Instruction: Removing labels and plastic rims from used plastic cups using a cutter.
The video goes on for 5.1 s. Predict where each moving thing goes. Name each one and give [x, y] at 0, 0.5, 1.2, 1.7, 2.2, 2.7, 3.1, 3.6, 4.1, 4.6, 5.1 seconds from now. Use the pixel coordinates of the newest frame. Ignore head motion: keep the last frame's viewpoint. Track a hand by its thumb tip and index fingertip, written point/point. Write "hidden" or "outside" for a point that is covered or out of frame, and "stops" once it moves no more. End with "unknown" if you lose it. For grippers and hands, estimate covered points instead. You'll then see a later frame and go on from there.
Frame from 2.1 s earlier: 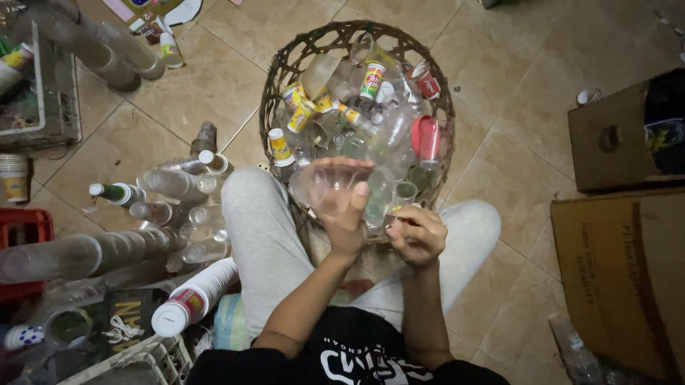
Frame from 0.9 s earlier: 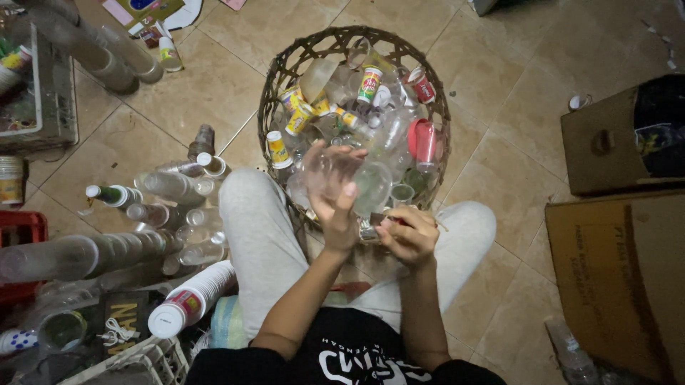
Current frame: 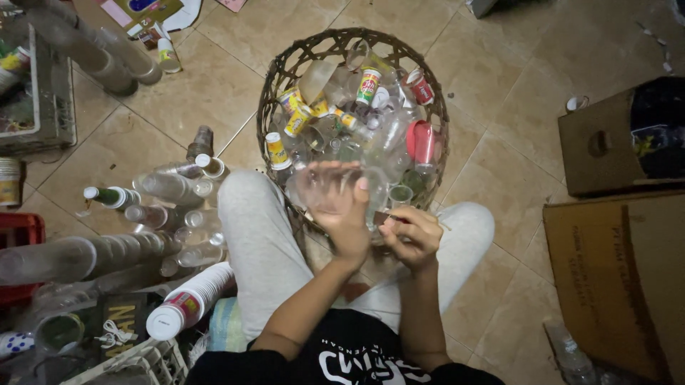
clear plastic cup: [340, 191] [336, 197] [338, 199] [343, 201] [332, 194] [342, 208] [351, 201] [359, 185] [335, 186] [335, 188] [340, 191]
red-handled cutter: [391, 220] [391, 218] [398, 227] [394, 224] [399, 230] [412, 228] [417, 227] [420, 228] [380, 213] [389, 208] [391, 226]
left hand: [370, 177]/[311, 162] [367, 186]/[312, 173] [370, 192]/[315, 167] [374, 192]/[319, 169] [357, 184]/[292, 169] [380, 198]/[308, 192] [384, 190]/[320, 168] [388, 185]/[346, 155] [360, 178]/[304, 154] [369, 185]/[303, 158] [364, 179]/[312, 156]
right hand: [381, 225]/[387, 229] [380, 222]/[387, 227] [389, 233]/[394, 234] [386, 229]/[390, 232] [380, 237]/[390, 212] [378, 220]/[385, 220] [382, 222]/[387, 220] [393, 224]/[396, 229] [366, 223]/[371, 217] [373, 215]/[379, 206] [377, 239]/[383, 221]

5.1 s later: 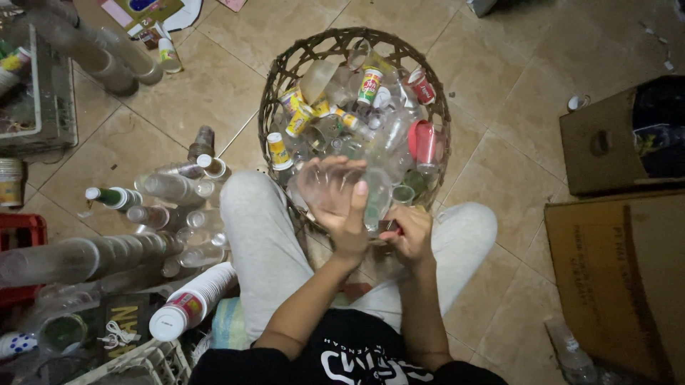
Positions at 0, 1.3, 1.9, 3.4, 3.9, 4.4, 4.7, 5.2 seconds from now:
clear plastic cup: [341, 191] [350, 218] [350, 218] [350, 215] [345, 204] [352, 212] [352, 216] [352, 192]
left hand: [365, 180]/[314, 157] [383, 210]/[318, 189] [382, 210]/[317, 193] [386, 218]/[324, 197] [369, 200]/[331, 168] [374, 218]/[325, 178] [375, 228]/[330, 182] [353, 222]/[318, 151]
right hand: [378, 239]/[383, 222] [393, 237]/[392, 227] [392, 235]/[389, 226] [386, 229]/[386, 229] [392, 234]/[386, 230] [395, 243]/[389, 235] [398, 250]/[386, 238] [375, 236]/[390, 230]

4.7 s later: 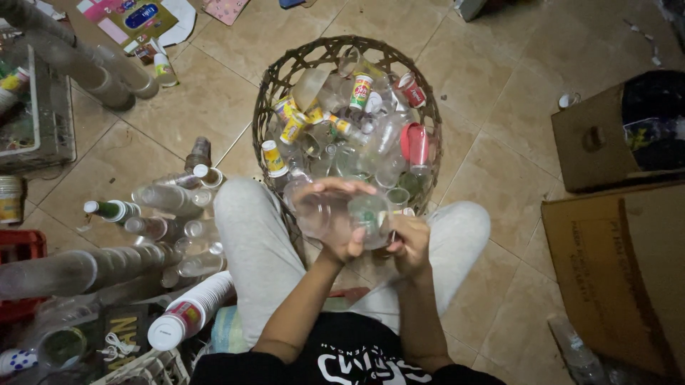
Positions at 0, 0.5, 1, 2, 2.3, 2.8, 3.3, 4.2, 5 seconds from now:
clear plastic cup: [344, 218] [342, 194] [334, 196] [342, 206] [349, 214] [343, 211] [353, 215] [350, 228] [341, 206]
red-handled cutter: [394, 235] [385, 227] [383, 226] [393, 230] [396, 229] [390, 224] [401, 224] [400, 237] [387, 227]
left hand: [367, 229]/[321, 185] [344, 223]/[307, 155] [349, 186]/[301, 166] [366, 200]/[321, 175] [375, 209]/[327, 181] [369, 207]/[317, 184] [375, 215]/[332, 186] [375, 246]/[336, 200] [358, 199]/[320, 176]
right hand: [392, 250]/[382, 239] [368, 237]/[385, 230] [365, 232]/[378, 228] [383, 241]/[383, 227] [390, 242]/[384, 229] [387, 237]/[382, 231] [401, 234]/[391, 232] [397, 246]/[377, 242] [379, 237]/[382, 234]

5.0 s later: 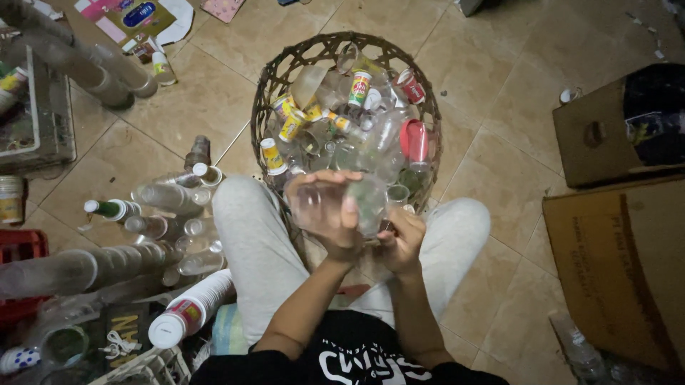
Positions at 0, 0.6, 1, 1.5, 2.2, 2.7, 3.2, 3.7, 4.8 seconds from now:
clear plastic cup: [339, 206] [356, 215] [357, 218] [351, 218] [340, 200] [350, 210] [349, 215] [352, 209] [351, 189]
red-handled cutter: [386, 227] [403, 226] [403, 228] [398, 226] [388, 217] [395, 224] [397, 228] hidden [388, 217]
left hand: [357, 199]/[318, 177] [380, 218]/[344, 190] [379, 233]/[351, 197] [369, 244]/[339, 186] [364, 193]/[315, 163] [371, 223]/[334, 183] [366, 235]/[335, 188] [365, 230]/[344, 180] [335, 215]/[329, 150]
right hand: [379, 237]/[382, 234] [401, 236]/[389, 232] [405, 235]/[389, 236] [402, 237]/[387, 235] [380, 223]/[378, 215] [389, 236]/[378, 225] [395, 241]/[385, 232] [403, 220]/[373, 220] [376, 219]/[380, 219]

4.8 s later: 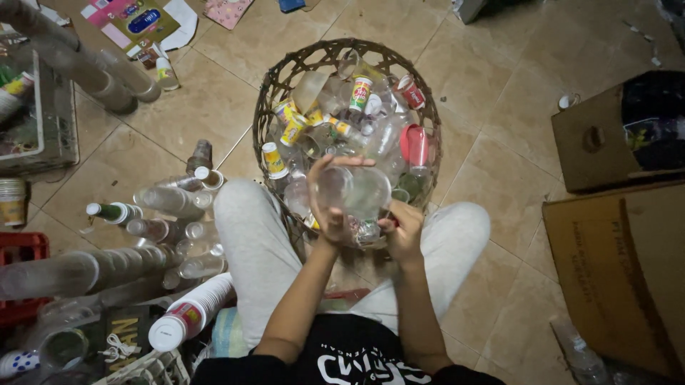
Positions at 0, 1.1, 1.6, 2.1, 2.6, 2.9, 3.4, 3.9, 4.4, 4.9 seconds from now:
clear plastic cup: [353, 191] [353, 199] [357, 203] [347, 200] [303, 164] [320, 162] [327, 167] [339, 169] [340, 193] [342, 204]
red-handled cutter: [390, 219] [390, 216] [398, 206] [400, 210] [411, 238] [404, 235] [399, 210] [407, 217] [392, 242] [412, 236]
left hand: [337, 217]/[331, 153] [378, 194]/[336, 165] [384, 200]/[345, 172] [376, 196]/[334, 173] [302, 164]/[288, 138] [301, 159]/[318, 140] [310, 159]/[328, 141] [326, 166]/[334, 148] [334, 192]/[327, 145] [342, 210]/[331, 164]
right hand: [377, 221]/[382, 221] [388, 221]/[382, 219] [402, 216]/[388, 218] [383, 212]/[381, 207] [362, 236]/[372, 223] [377, 232]/[373, 202] [373, 216]/[374, 185] [421, 185]/[414, 175] [365, 238]/[370, 238] [380, 228]/[385, 234]

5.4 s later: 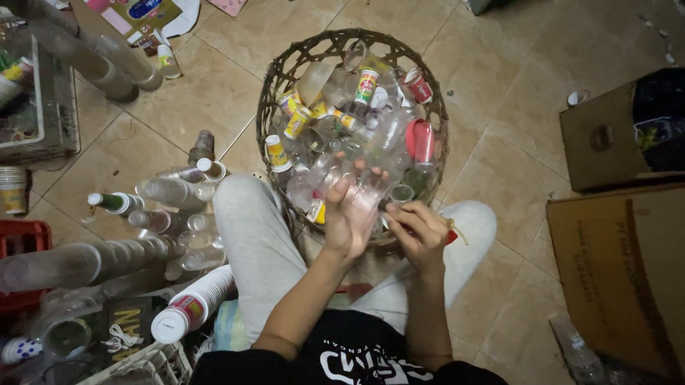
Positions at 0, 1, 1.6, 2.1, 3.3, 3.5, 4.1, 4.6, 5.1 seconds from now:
red-handled cutter: [417, 222] [403, 228] [412, 219] [396, 236] [406, 220] [405, 218] [393, 233] [402, 231] [412, 219]
left hand: [344, 180]/[342, 152] [329, 186]/[333, 149] [336, 168]/[348, 157] [339, 199]/[336, 165] [332, 173]/[336, 163] [332, 169]/[334, 161] [339, 202]/[337, 162] [328, 178]/[338, 155] [337, 167]/[345, 162]
right hand: [385, 214]/[389, 215] [371, 225]/[377, 228] [381, 213]/[383, 212] [373, 236]/[379, 236] [371, 217]/[374, 217] [372, 216]/[372, 213] [369, 235]/[373, 231] [377, 228]/[382, 230] [380, 215]/[384, 215]

